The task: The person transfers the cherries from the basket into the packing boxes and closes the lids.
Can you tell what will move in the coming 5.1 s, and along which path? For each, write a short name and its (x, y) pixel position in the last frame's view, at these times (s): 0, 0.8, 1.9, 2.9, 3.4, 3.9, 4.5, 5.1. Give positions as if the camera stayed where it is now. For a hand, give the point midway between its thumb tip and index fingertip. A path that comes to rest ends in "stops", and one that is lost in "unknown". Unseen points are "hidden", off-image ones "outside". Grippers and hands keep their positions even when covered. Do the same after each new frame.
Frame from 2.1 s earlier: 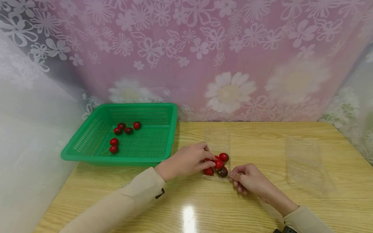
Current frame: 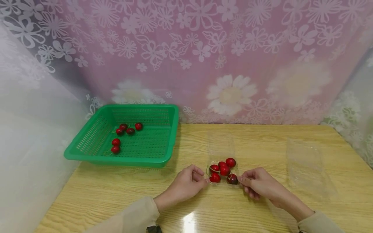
right hand: (242, 181) (246, 160) (239, 132) (238, 128) (233, 141) (231, 157) (229, 168) (241, 169)

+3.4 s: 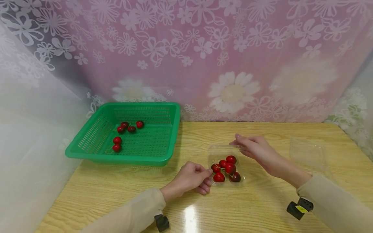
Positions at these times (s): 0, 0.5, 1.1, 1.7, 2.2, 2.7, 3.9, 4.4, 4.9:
left hand: (216, 175) (214, 173) (215, 174) (215, 178) (215, 182) stops
right hand: (236, 140) (233, 156) (231, 167) (243, 168) (243, 179) (244, 183) stops

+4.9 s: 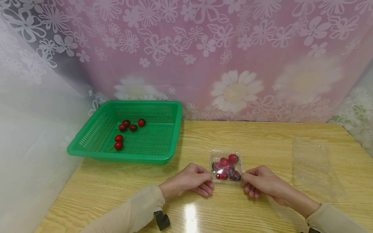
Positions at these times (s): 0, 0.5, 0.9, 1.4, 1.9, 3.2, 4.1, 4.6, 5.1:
clear plastic clamshell box: (227, 167) (227, 167) (227, 167) (227, 168) (227, 167) (234, 131) (236, 128) stops
pair of red cherries: (220, 171) (220, 171) (220, 171) (220, 171) (220, 171) (228, 132) stops
left hand: (216, 181) (216, 181) (216, 181) (213, 178) (216, 191) (218, 196) (139, 129) (116, 142) (118, 149)
right hand: (245, 182) (245, 182) (245, 182) (248, 172) (230, 174) (238, 136) unknown

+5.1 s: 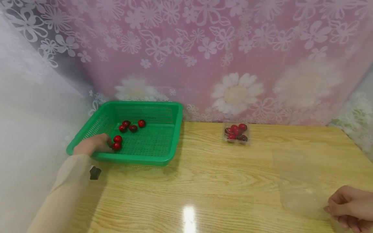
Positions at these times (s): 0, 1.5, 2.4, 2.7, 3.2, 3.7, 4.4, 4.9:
pair of red cherries: (117, 143) (119, 143) (137, 133) (142, 133) (149, 133) (157, 132) (170, 137) (178, 141)
left hand: (118, 150) (117, 143) (132, 138) (136, 138) (142, 139) (149, 138) (161, 143) (170, 147)

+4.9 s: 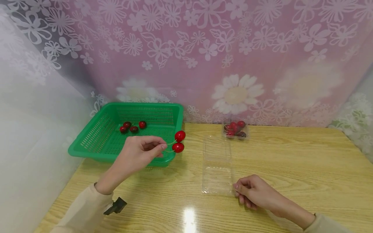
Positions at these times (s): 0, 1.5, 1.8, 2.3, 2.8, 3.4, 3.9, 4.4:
pair of red cherries: (179, 142) (211, 173) (216, 180) (224, 182) (225, 181) stops
left hand: (171, 148) (205, 176) (211, 181) (219, 182) (217, 182) (216, 171) (191, 123) (165, 110)

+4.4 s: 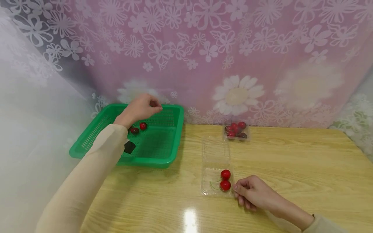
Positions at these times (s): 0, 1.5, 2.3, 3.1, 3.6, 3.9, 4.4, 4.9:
pair of red cherries: (139, 128) (144, 131) (144, 131) (144, 129) (144, 124) (146, 121) (148, 116) (150, 117)
left hand: (166, 111) (143, 127) (144, 124) (143, 124) (143, 120) (144, 117) (145, 113) (147, 115)

